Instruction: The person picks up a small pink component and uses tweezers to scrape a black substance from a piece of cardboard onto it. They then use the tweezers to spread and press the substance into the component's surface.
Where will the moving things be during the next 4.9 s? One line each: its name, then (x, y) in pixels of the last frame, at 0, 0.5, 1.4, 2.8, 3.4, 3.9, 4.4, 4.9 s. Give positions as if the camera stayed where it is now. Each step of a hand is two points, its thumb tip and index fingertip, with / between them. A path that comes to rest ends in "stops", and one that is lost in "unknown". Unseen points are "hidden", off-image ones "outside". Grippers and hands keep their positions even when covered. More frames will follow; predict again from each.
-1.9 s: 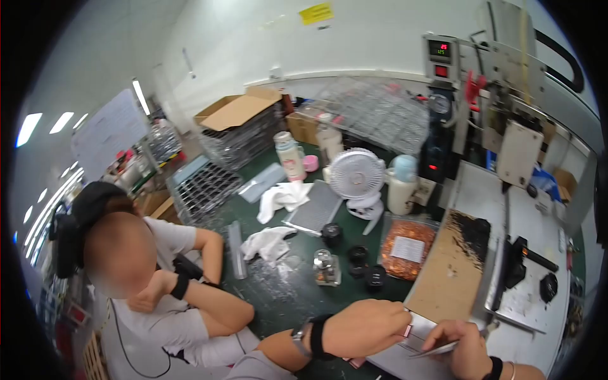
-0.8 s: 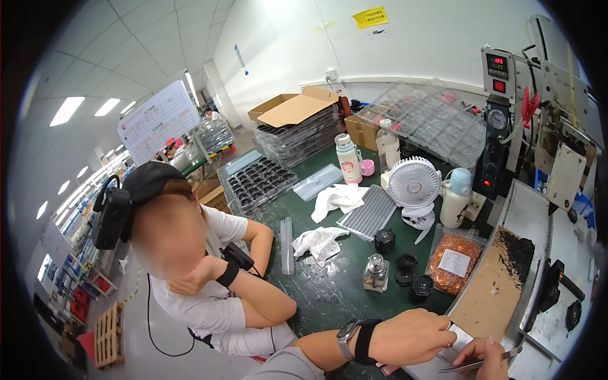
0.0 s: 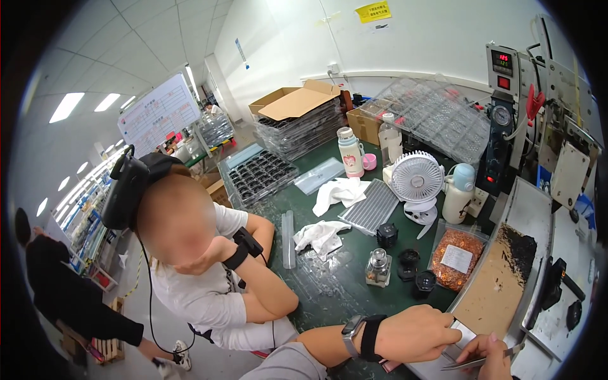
small pink rectangular component: hidden hidden (467, 352) (455, 361) (452, 359) (447, 351) (442, 344) (437, 336)
metal tweezers: (482, 361) (480, 360) (496, 350) (485, 355) (483, 356) (487, 356) (494, 347) (471, 364)
left hand: (439, 347)/(444, 339) (436, 347)/(443, 339) (452, 362)/(466, 348) (446, 366)/(462, 348) (444, 364)/(459, 347) (442, 350)/(445, 341) (430, 347)/(433, 338) (425, 353)/(430, 345)
right hand: (494, 329)/(462, 362) (489, 331)/(458, 362) (476, 338)/(457, 361) (464, 345)/(456, 362) (463, 345)/(455, 360) (497, 325)/(469, 348) (500, 331)/(484, 334) (454, 364)/(468, 354)

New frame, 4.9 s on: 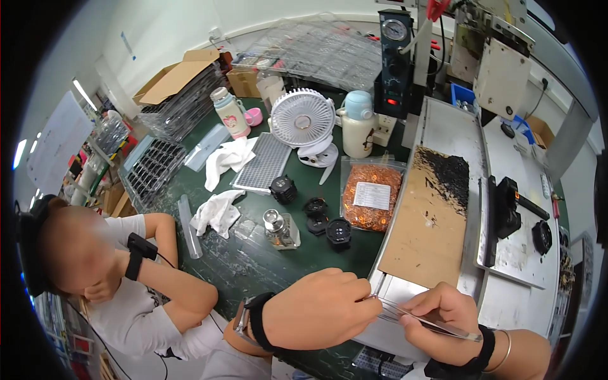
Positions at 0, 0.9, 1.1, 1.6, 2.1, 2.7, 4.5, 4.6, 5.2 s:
metal tweezers: (427, 321) (417, 328) (426, 329) (425, 330) (426, 331) (431, 335) (465, 309) (467, 301) hidden
left hand: (365, 319)/(367, 310) (359, 326)/(358, 317) (359, 326)/(359, 317) (355, 327)/(358, 319) (354, 328)/(359, 318) (353, 328)/(363, 316) (354, 318)/(355, 310) (359, 319)/(360, 309) (400, 340)/(393, 328)
right hand: (407, 324)/(419, 310) (391, 325)/(388, 309) (393, 332)/(394, 318) (393, 331)/(399, 319) (392, 330)/(399, 318) (390, 336)/(396, 324) (416, 305)/(412, 315) (423, 300)/(415, 311) (409, 314)/(416, 327)

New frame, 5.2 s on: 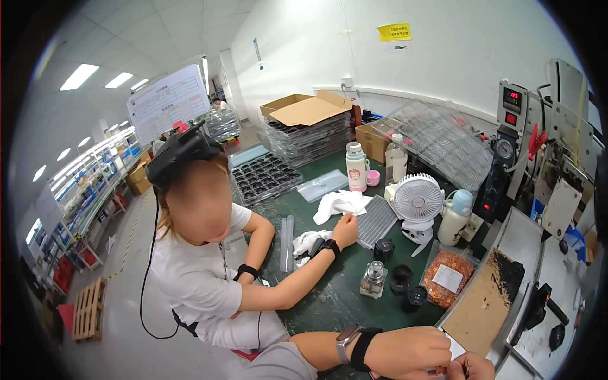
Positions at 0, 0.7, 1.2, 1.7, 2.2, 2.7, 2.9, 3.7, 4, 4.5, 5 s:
metal tweezers: hidden hidden hidden hidden (480, 368) (479, 372) (470, 373) (454, 379) stops
left hand: outside/(437, 368) (439, 374)/(434, 365) (441, 373)/(435, 361) (443, 371)/(439, 361) (431, 348)/(431, 341) (427, 357)/(429, 351) (417, 357)/(426, 349) (409, 357)/(423, 351) (417, 352)/(424, 349) (414, 361)/(427, 350) (410, 359)/(420, 353)
right hand: (450, 363)/(448, 377) (448, 365)/(449, 378) (442, 369)/(444, 370) (450, 370)/(449, 361) (509, 330)/(480, 359) (528, 333)/(486, 370) (508, 347)/(470, 374) (440, 374)/(447, 370) (436, 376)/(450, 369) (436, 376)/(452, 365) (436, 375)/(449, 361)

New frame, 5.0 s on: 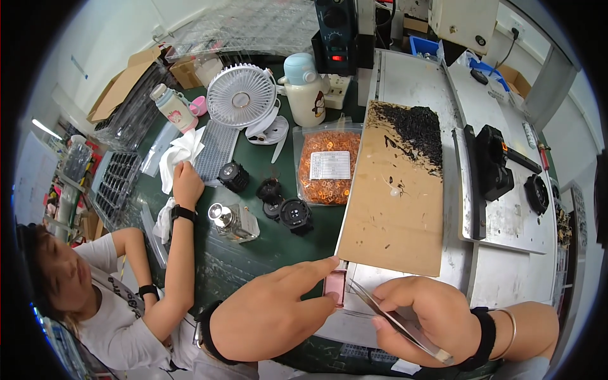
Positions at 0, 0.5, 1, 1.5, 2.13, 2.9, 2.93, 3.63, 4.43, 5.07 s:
small pink rectangular component: (334, 288) (335, 288) (336, 288) (335, 286) (359, 296) (352, 318) (353, 318) (362, 314) (368, 335) (367, 334)
metal tweezers: (399, 323) (395, 319) (396, 317) (395, 317) (424, 293) (399, 309) (395, 309) (450, 324) (441, 369) (420, 366)
left hand: (327, 312)/(333, 301) (327, 313)/(333, 302) (329, 313)/(334, 300) (328, 312)/(333, 301) (352, 323)/(351, 278) (353, 324)/(361, 273) (355, 326)/(364, 277) (352, 314)/(372, 313) (359, 332)/(380, 322) (357, 337)/(375, 331)
right hand: (374, 325)/(378, 307) (369, 321)/(382, 307) (371, 317)/(384, 304) (374, 320)/(384, 304) (419, 301)/(391, 280) (374, 329)/(378, 323) (370, 332)/(373, 326) (434, 349)/(423, 323) (399, 378)/(415, 370) (392, 370)/(413, 370)

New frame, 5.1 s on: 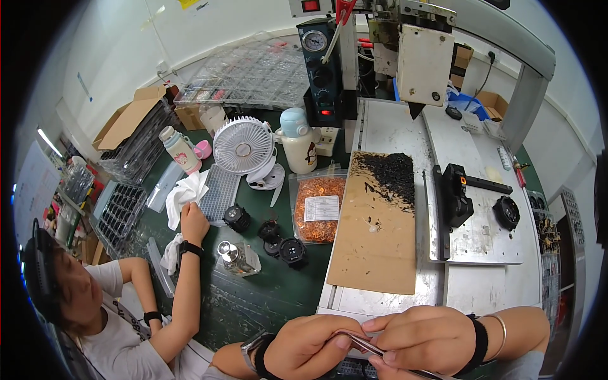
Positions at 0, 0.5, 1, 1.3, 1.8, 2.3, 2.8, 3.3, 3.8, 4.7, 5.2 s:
small pink rectangular component: (354, 342) (354, 342) (356, 341) (358, 340) (364, 331) (377, 328) (367, 338) (364, 335) (370, 332) (364, 340) (355, 316)
metal tweezers: (397, 360) (410, 359) (414, 333) (405, 348) (391, 370) (391, 372) (389, 373) (397, 366) (393, 367) (395, 374) (402, 372)
right hand: (375, 366)/(390, 362) (376, 364)/(388, 359) (382, 358)/(389, 346) (408, 345)/(403, 339) (376, 336)/(369, 331) (378, 341)/(374, 335) (377, 346)/(374, 337) (375, 345)/(375, 340) (376, 336)/(370, 331) (377, 344)/(373, 340) (386, 342)/(384, 338)

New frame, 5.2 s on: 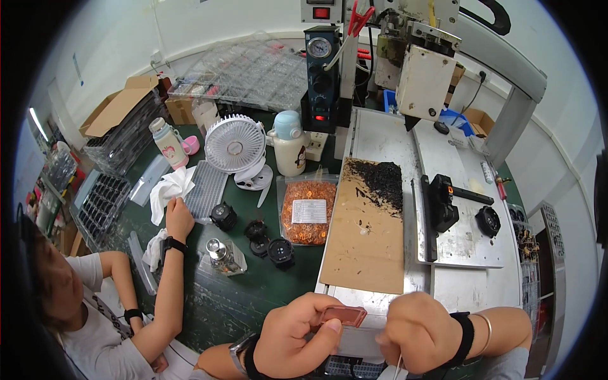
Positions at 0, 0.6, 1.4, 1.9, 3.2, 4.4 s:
small pink rectangular component: (345, 316) (343, 330) hidden hidden (346, 338) (348, 342)
metal tweezers: (399, 365) (377, 359) hidden hidden (410, 344) (406, 344)
left hand: (285, 348)/(295, 339) (293, 349)/(303, 339) (366, 336)/(363, 328) (365, 327)/(365, 317) (340, 326)/(347, 329) (350, 326)/(361, 328)
right hand: (380, 338)/(380, 333) (356, 335)/(357, 321) (373, 332)/(373, 325) (376, 320)/(375, 318) (376, 343)/(387, 340) (365, 343)/(373, 338)

